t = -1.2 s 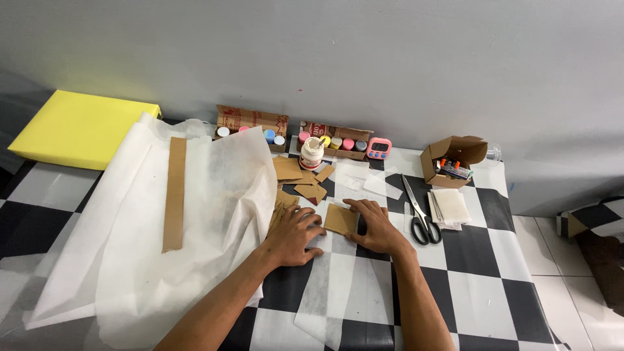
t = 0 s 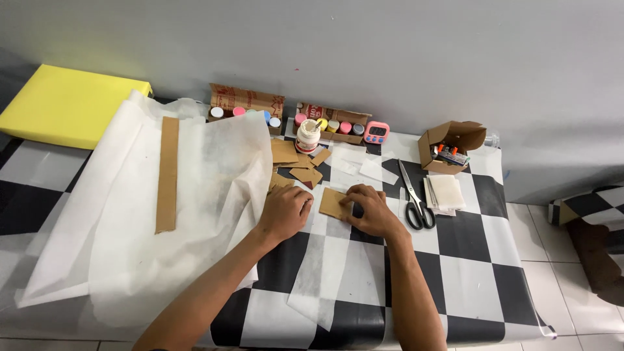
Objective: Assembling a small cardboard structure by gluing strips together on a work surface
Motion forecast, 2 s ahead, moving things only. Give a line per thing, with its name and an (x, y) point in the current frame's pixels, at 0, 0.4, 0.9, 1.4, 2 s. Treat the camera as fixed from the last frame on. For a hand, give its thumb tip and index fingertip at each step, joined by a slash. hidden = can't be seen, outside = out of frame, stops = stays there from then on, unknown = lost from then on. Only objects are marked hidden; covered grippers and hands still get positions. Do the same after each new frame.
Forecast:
left hand: (312, 201)/(311, 201) (317, 199)/(313, 203) (319, 196)/(317, 197) (322, 196)/(322, 194) (333, 189)/(325, 167)
right hand: (346, 221)/(345, 208) (346, 222)/(345, 208) (344, 222)/(346, 209) (346, 224)/(348, 210) (358, 195)/(366, 177)

